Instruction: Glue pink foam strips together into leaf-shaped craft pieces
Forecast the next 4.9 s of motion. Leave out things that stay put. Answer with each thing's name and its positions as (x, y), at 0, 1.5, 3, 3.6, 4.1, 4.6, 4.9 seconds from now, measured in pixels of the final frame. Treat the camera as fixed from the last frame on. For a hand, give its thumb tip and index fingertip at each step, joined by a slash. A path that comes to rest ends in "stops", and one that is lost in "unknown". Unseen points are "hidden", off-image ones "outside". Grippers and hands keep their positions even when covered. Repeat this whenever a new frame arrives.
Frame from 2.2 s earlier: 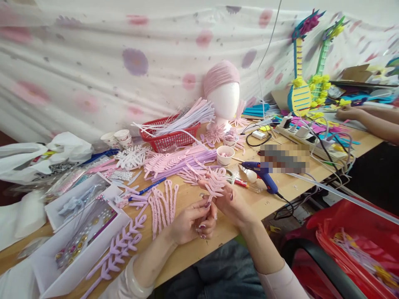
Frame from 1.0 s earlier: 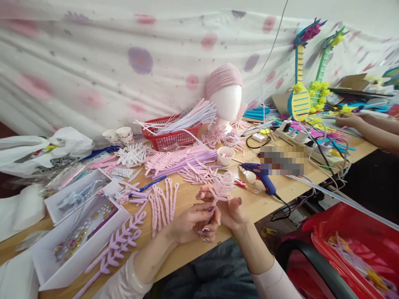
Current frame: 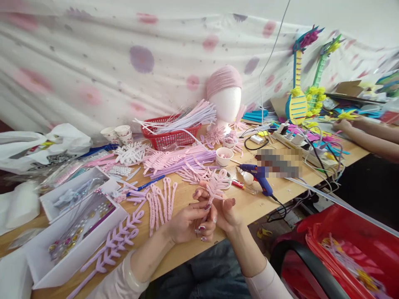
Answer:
pink leaf-shaped craft piece: (218, 184) (218, 184) (217, 183) (207, 178) (209, 177) (210, 178) (206, 175)
left hand: (211, 207)/(213, 219) (212, 206)/(213, 219) (212, 206)/(213, 218) (210, 198)/(211, 204) (210, 199)/(213, 207) (212, 199)/(214, 208) (207, 196)/(210, 200)
right hand: (233, 200)/(197, 186) (232, 200)/(202, 187) (233, 191)/(201, 187) (215, 187)/(215, 185) (217, 186)/(215, 186) (217, 186)/(215, 186) (242, 192)/(244, 197)

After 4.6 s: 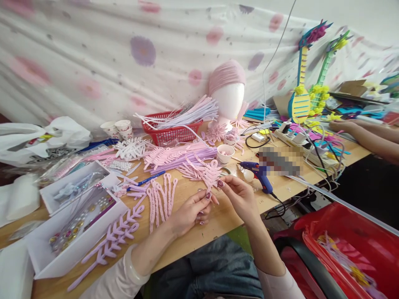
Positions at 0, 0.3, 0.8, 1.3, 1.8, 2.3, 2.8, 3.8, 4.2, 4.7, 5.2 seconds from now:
pink leaf-shaped craft piece: (211, 174) (207, 171) (210, 171) (204, 168) (207, 167) (208, 168) (208, 167) (197, 165) (191, 164) (191, 165) (194, 167)
blue hot glue gun: (259, 172) (259, 172) (258, 169) (250, 186) (239, 187) (240, 188) (240, 187) (269, 168) (258, 168) stops
left hand: (213, 195)/(215, 204) (208, 192)/(211, 196) (208, 192)/(206, 196) (205, 187)/(206, 196) (208, 188)/(208, 198) (208, 189)/(208, 197) (208, 189)/(208, 198) (202, 185)/(200, 193) (198, 183)/(196, 189) (199, 183)/(195, 188) (198, 183)/(192, 193)
right hand: (219, 182)/(216, 183) (243, 189)/(245, 194) (251, 173)/(251, 172) (244, 190)/(239, 200) (227, 194)/(222, 190) (228, 194)/(224, 196) (228, 195)/(229, 202) (257, 168)/(259, 182) (266, 192)/(277, 202) (232, 150)/(223, 152) (230, 142)/(227, 145)

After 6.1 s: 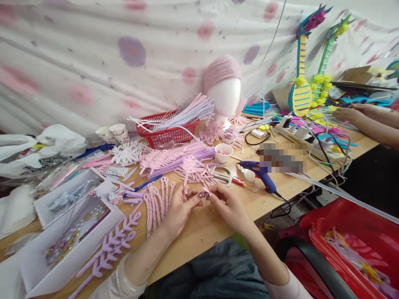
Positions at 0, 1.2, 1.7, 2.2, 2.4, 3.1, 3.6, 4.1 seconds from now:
pink leaf-shaped craft piece: (190, 169) (192, 169) (190, 168) (191, 170) (191, 169) (196, 169) stops
short pink strip: (204, 193) (211, 199) (211, 200) (212, 201) (211, 200) (206, 185) stops
left hand: (204, 194)/(190, 194) (206, 196)/(189, 195) (208, 198)/(190, 195) (211, 202)/(189, 197) (210, 199)/(189, 197) (199, 188)/(199, 196) (201, 190)/(201, 198) (201, 190)/(203, 198)
right hand: (207, 192)/(206, 197) (216, 194)/(217, 197) (216, 196)/(218, 201) (214, 196)/(218, 203) (215, 197)/(217, 202) (207, 180)/(208, 179) stops

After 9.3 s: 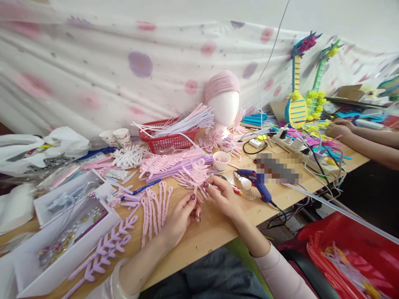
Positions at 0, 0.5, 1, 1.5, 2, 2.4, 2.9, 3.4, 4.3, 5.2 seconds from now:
pink leaf-shaped craft piece: (198, 174) (198, 175) (199, 175) (199, 175) (198, 175) (188, 172) (188, 174) (195, 175) (202, 176) (203, 176)
blue hot glue gun: (256, 180) (256, 180) (256, 180) (256, 180) (256, 180) (256, 180) (255, 176) (253, 201) (228, 205) (225, 205)
left hand: (199, 195)/(201, 203) (199, 196)/(201, 203) (200, 197)/(202, 203) (200, 197)/(201, 204) (200, 197)/(201, 203) (193, 192)/(195, 197) (195, 194)/(197, 198) (198, 195)/(200, 203) (202, 199)/(204, 209) (202, 199)/(204, 210)
right hand: (206, 183)/(208, 192) (206, 183)/(206, 190) (206, 183)/(207, 190) (206, 184)/(207, 190) (208, 182)/(206, 187) (251, 199)/(254, 206) (249, 184)/(255, 190) (245, 206)/(240, 211) (224, 209)/(233, 220) (225, 210)/(232, 218)

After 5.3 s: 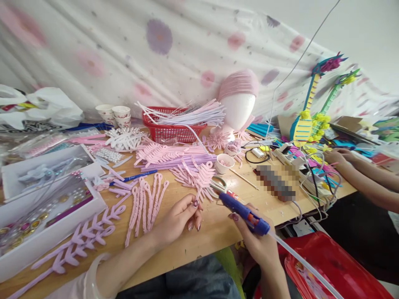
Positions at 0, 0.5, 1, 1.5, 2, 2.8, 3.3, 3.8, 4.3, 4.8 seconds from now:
pink leaf-shaped craft piece: (204, 176) (189, 172) (188, 174) (198, 178) (190, 176) (189, 177) (182, 169) (190, 172) (190, 172) (186, 169)
blue hot glue gun: (244, 213) (261, 188) (264, 190) (268, 193) (274, 199) stops
short pink strip: hidden hidden hidden hidden hidden hidden (200, 202) (204, 209) (205, 213) (206, 208)
left hand: (202, 200)/(200, 211) (192, 194)/(191, 202) (188, 193)/(182, 202) (187, 196)/(183, 203) (189, 196)/(183, 207) (192, 199)/(185, 203) (199, 200)/(185, 198) (204, 206)/(185, 202) (204, 209)/(185, 202) (201, 202)/(181, 200)
right hand: (233, 214)/(234, 219) (260, 190)/(258, 197) (237, 184)/(236, 187) (221, 160)/(223, 155) (227, 159)/(228, 154) (228, 153)/(230, 152) (204, 200)/(204, 203) (208, 203)/(207, 210) (210, 206)/(209, 212) (216, 202)/(216, 211)

